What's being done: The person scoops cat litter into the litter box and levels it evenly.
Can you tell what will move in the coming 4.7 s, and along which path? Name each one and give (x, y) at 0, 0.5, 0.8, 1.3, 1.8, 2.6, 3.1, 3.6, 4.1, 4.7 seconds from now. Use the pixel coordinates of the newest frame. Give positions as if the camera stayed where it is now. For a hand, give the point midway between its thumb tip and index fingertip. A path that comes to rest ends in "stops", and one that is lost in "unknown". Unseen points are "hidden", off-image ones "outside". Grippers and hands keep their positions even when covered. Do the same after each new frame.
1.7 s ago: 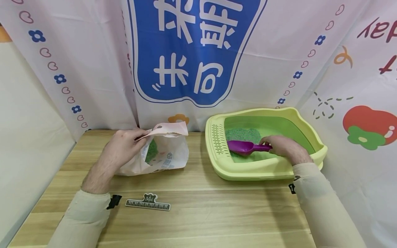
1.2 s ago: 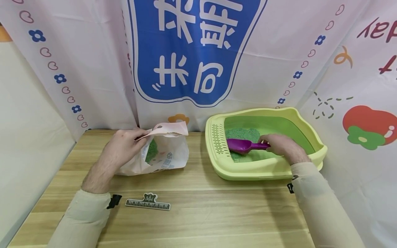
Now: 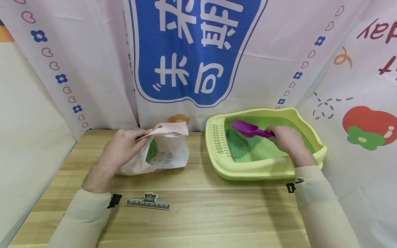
purple plastic scoop: (252, 130) (250, 127) (245, 126) (234, 125) (223, 124) (211, 122) (205, 123) (200, 129) (197, 139) (196, 143)
right hand: (260, 136) (260, 133) (256, 133) (246, 132) (234, 130) (218, 130) (209, 132) (203, 138) (198, 146) (196, 151)

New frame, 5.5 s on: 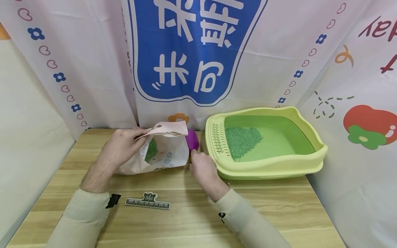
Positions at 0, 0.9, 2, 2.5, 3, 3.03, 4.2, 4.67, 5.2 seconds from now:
pink cat litter bag: (158, 149) (156, 148) (154, 145) (154, 146) (151, 144) (151, 144) (154, 137) (157, 136) (161, 137)
left hand: (143, 136) (140, 131) (131, 123) (130, 122) (128, 121) (128, 121) (114, 126) (113, 142) (118, 150)
right hand: (188, 160) (184, 149) (178, 141) (175, 142) (177, 132) (178, 131) (184, 115) (187, 115) (189, 115)

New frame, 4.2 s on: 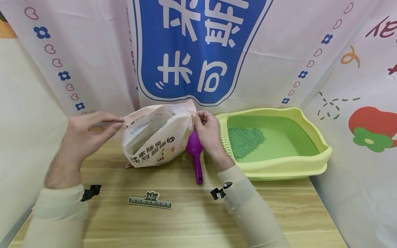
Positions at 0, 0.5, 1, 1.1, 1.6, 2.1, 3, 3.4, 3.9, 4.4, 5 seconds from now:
left hand: (117, 125) (117, 141) (121, 149) (121, 149) (109, 137) (100, 129) (110, 127) (111, 126) (107, 121) (109, 123) (109, 124)
right hand: (188, 115) (190, 114) (193, 115) (193, 114) (196, 112) (192, 113) (191, 116) (191, 117) (191, 121) (186, 123) (170, 133)

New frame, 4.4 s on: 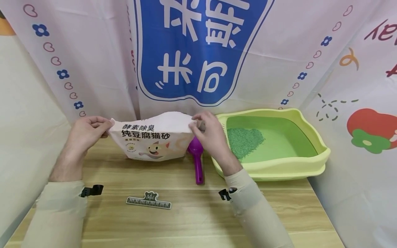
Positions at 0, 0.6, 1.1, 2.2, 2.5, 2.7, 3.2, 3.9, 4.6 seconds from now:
pink cat litter bag: (153, 138) (152, 142) (152, 143) stops
left hand: (108, 123) (108, 123) (111, 120) (123, 132) (125, 134) (126, 135) (132, 138) (155, 159) (159, 182)
right hand: (185, 123) (170, 133) (170, 133) (173, 133) stops

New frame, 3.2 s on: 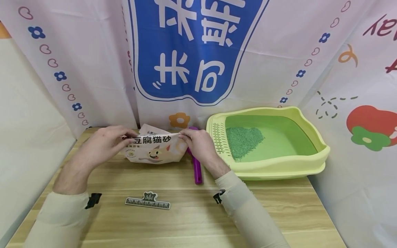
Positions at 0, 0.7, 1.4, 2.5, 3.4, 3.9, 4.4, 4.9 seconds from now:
piano-pattern bag clip: (148, 202) (148, 202) (148, 202) (149, 201) (156, 187) (156, 172) (153, 158) (147, 144)
left hand: (129, 138) (153, 160) (157, 182) (149, 196) (154, 188) (154, 173) (149, 157) (142, 143)

